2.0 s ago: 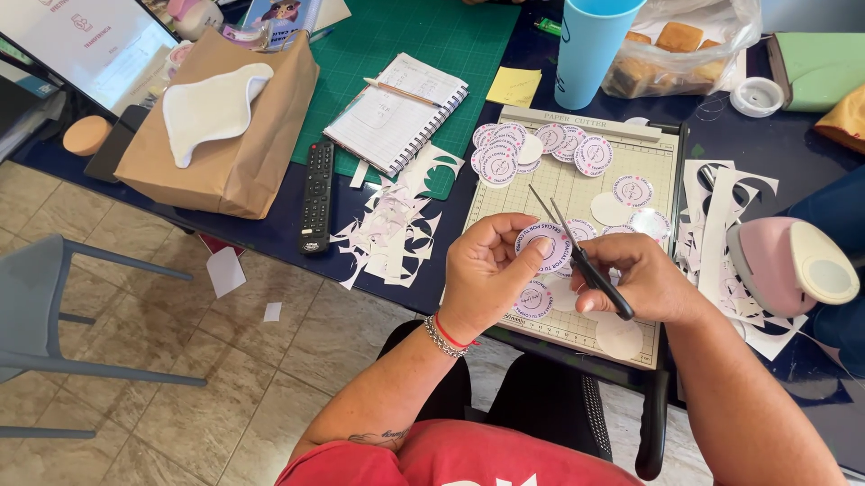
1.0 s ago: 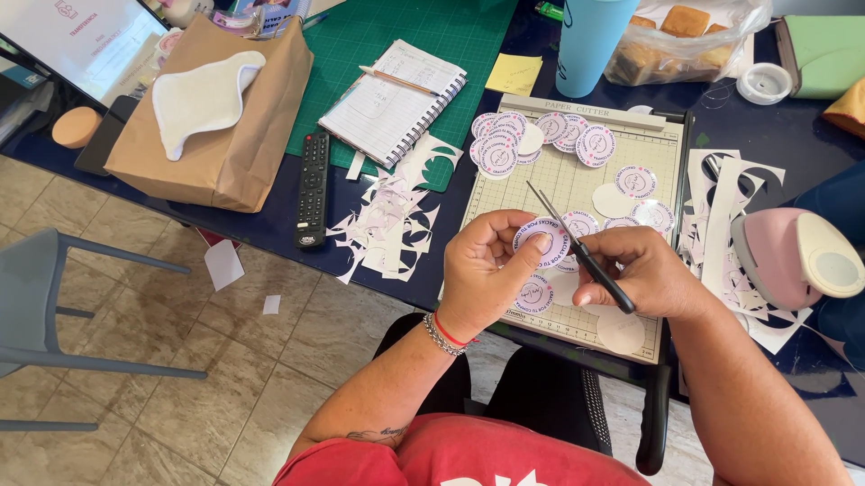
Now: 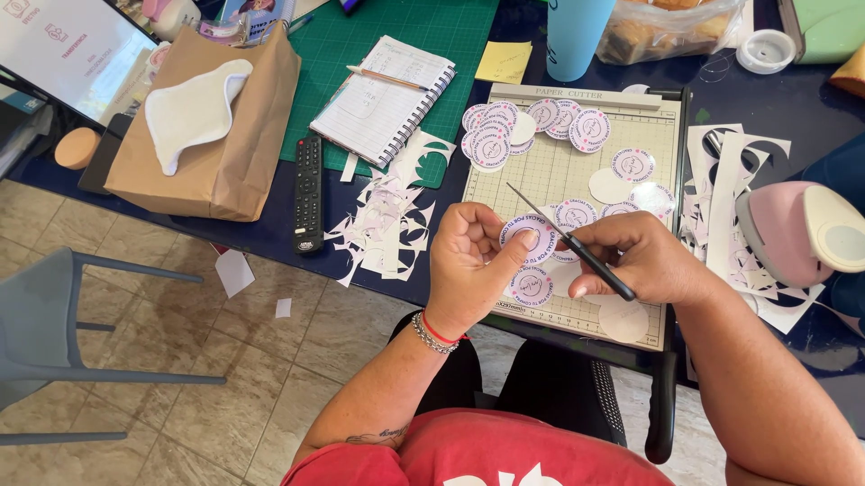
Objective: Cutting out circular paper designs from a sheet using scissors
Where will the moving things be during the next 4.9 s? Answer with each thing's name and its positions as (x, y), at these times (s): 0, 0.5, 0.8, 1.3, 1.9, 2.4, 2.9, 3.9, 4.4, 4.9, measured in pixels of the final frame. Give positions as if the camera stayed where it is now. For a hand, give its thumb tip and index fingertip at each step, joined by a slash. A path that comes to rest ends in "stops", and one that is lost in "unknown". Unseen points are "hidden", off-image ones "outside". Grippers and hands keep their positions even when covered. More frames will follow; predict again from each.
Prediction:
black-handled scissors: (570, 242) (570, 243) (570, 243) (574, 238) (624, 205) (620, 203) (573, 226) stops
round purple-printed paper sticker: (528, 240) (526, 242) (523, 243) (521, 241) (561, 242) (572, 241) (530, 218) (534, 225) stops
left hand: (523, 235)/(491, 223) (521, 237)/(490, 227) (522, 237)/(489, 226) (522, 238)/(497, 210) (551, 255)/(566, 249) (564, 283)/(574, 243) (538, 224)/(521, 190) (542, 227)/(526, 198) stops
right hand: (571, 294)/(568, 253) (571, 296)/(571, 255) (572, 296)/(570, 257) (569, 298)/(562, 257) (589, 257)/(589, 209) (586, 248)/(591, 205) (566, 285)/(562, 241) stops

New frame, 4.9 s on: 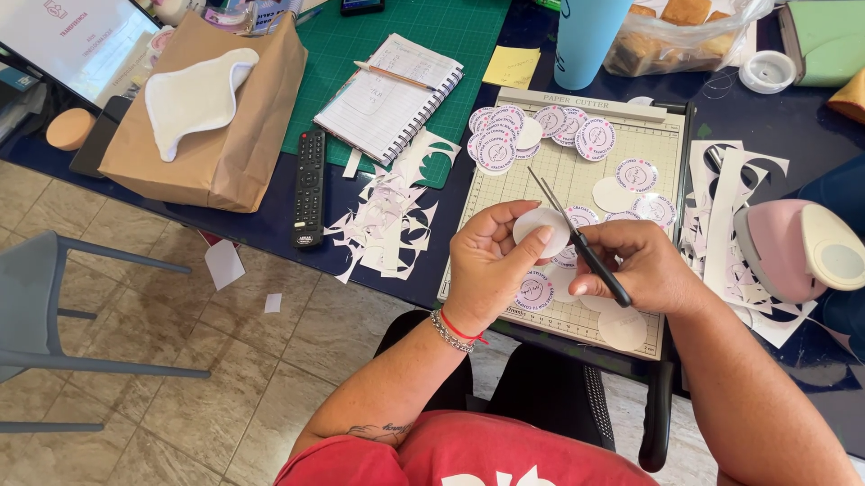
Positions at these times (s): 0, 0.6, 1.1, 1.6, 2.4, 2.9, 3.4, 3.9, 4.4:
round purple-printed paper sticker: (542, 232) (538, 232) (536, 232) (532, 234) (526, 237) (523, 237) (520, 238) (517, 238) (513, 234)
left hand: (547, 231)/(534, 205) (546, 233)/(531, 202) (541, 233)/(518, 204) (539, 233)/(523, 212) (533, 235)/(519, 209) (530, 236)/(514, 211) (528, 236)/(513, 208) (525, 236)/(503, 213) (520, 233)/(496, 209)

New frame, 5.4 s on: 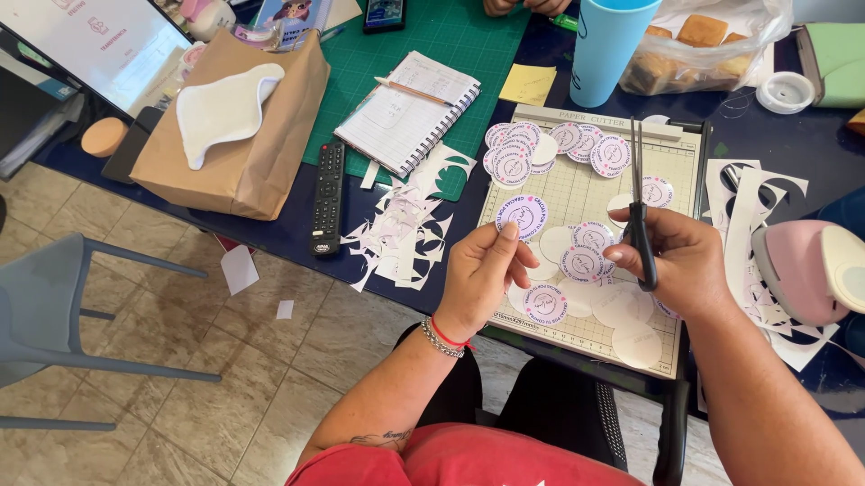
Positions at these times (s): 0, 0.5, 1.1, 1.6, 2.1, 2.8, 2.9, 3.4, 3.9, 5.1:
black-handled scissors: (638, 213) (599, 249) (590, 260) (591, 259) (589, 260) (589, 262) (589, 262) (588, 264) (586, 268) (583, 275)
round purple-printed paper sticker: (522, 217) (545, 242) (553, 253) (555, 253) (553, 254) (551, 255) (552, 255) (549, 256) (545, 261) (538, 268)
left hand: (512, 229)/(526, 260) (537, 246)/(515, 288) (544, 251)/(510, 284) (547, 254)/(510, 286) (546, 254)/(509, 287) (544, 255)/(508, 287) (544, 255)/(510, 288) (543, 259)/(501, 286) (538, 262)/(495, 290) (534, 267)/(492, 292)
right hand: (607, 254)/(615, 217) (604, 299)/(600, 288) (595, 313)/(601, 301) (593, 314)/(609, 302) (591, 313)/(606, 299) (592, 314)/(576, 275) (592, 315)/(574, 274) (593, 317)/(578, 276) (594, 321)/(578, 280) (594, 326)/(578, 291)

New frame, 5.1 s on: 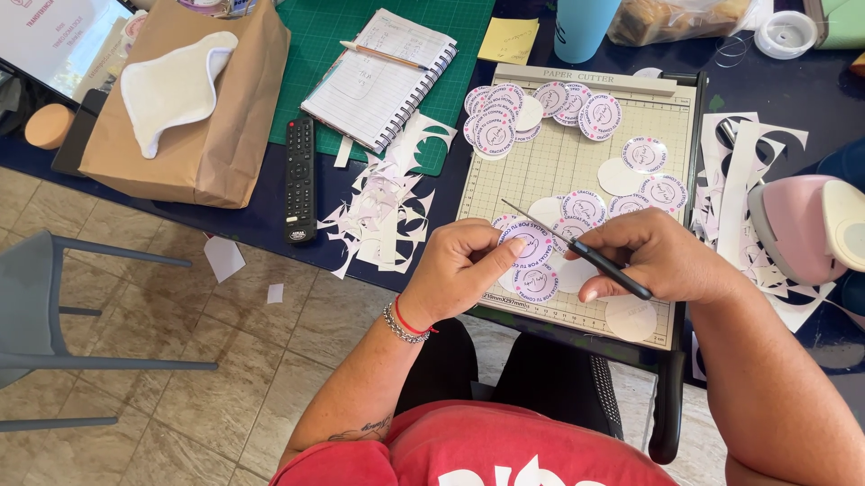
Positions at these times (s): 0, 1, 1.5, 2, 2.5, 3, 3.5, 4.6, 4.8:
black-handled scissors: (574, 246) (670, 150) (663, 149) (643, 160) (632, 164) (629, 166) (624, 180) (585, 215) (585, 215)
round purple-printed paper sticker: (526, 244) (494, 131) stops
round purple-printed paper sticker: hidden (529, 233) (530, 231) (515, 232) (509, 236) (511, 234) (574, 223) (554, 212) (553, 213)
left hand: (521, 244)/(477, 273) (506, 128)/(484, 111) (542, 253)/(521, 213) (537, 253)/(517, 218) (512, 259)/(507, 229) (513, 259)/(510, 216) (581, 256)/(577, 228) (549, 215)/(543, 191) (546, 215)/(541, 195)
right hand: (587, 299)/(569, 263) (629, 193)/(638, 161) (624, 193)/(634, 160) (606, 206)/(617, 171) (600, 210)/(610, 175) (599, 215)/(607, 178) (591, 228)/(593, 192) (578, 277)/(573, 243) (575, 278)/(570, 239)

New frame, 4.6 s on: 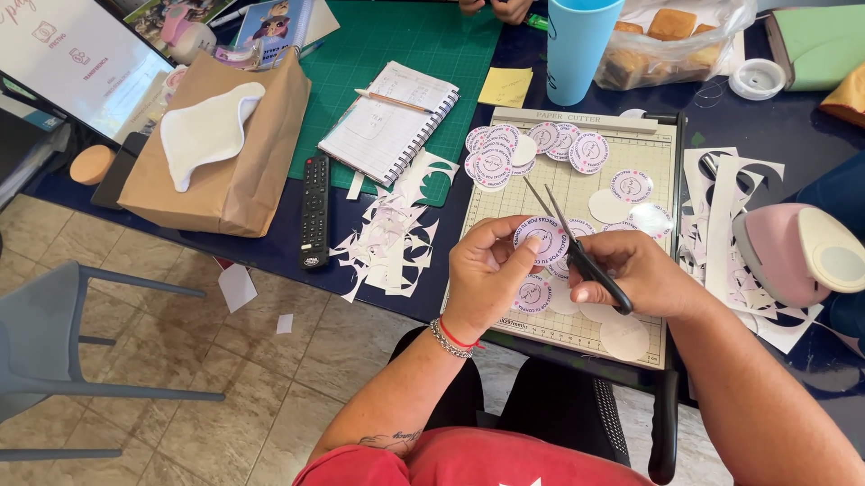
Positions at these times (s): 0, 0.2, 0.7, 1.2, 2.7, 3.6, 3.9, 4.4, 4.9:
left hand: (536, 243)/(531, 222) (534, 243)/(530, 226) (537, 246)/(531, 228) (534, 246)/(530, 227) (523, 243)/(522, 219) (522, 241)/(520, 225) (531, 243)/(530, 235) (536, 238)/(520, 203) (541, 239)/(529, 211)
right hand: (568, 302)/(564, 271) (566, 303)/(561, 266) (569, 299)/(567, 264) (568, 298)/(569, 264) (569, 300)/(570, 265) (567, 293)/(564, 253) (566, 290)/(565, 251) (568, 293)/(567, 267) (568, 297)/(569, 264)

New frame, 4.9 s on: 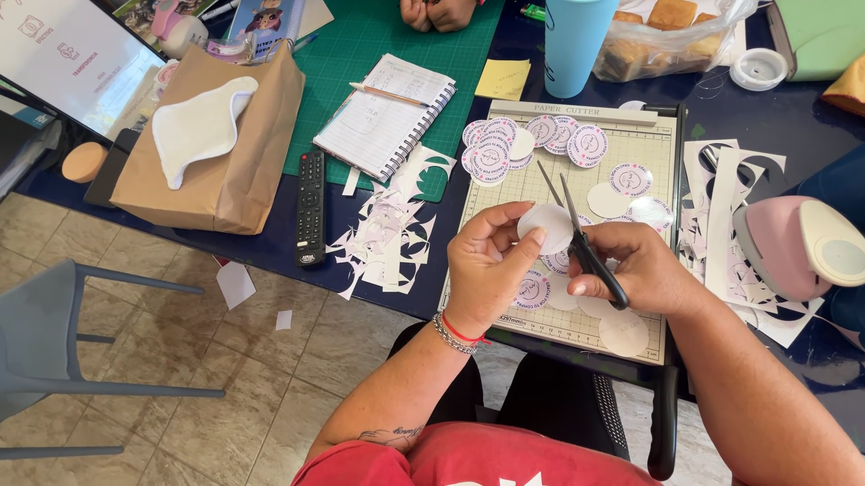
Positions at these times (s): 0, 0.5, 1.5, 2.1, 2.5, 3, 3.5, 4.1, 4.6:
black-handled scissors: (580, 236) (580, 238) (575, 241) (573, 243) (571, 244) stops
round purple-printed paper sticker: (545, 228) (544, 230) (539, 232) (534, 233) (531, 235) (528, 236) (524, 238) (520, 238) (516, 238)
left hand: (540, 235)/(528, 207) (539, 235)/(526, 211) (535, 238)/(524, 213) (528, 236)/(520, 209) (526, 235)/(519, 211) (521, 232)/(516, 209) (519, 233)/(508, 207) (516, 233)/(507, 213) (511, 232)/(499, 208)

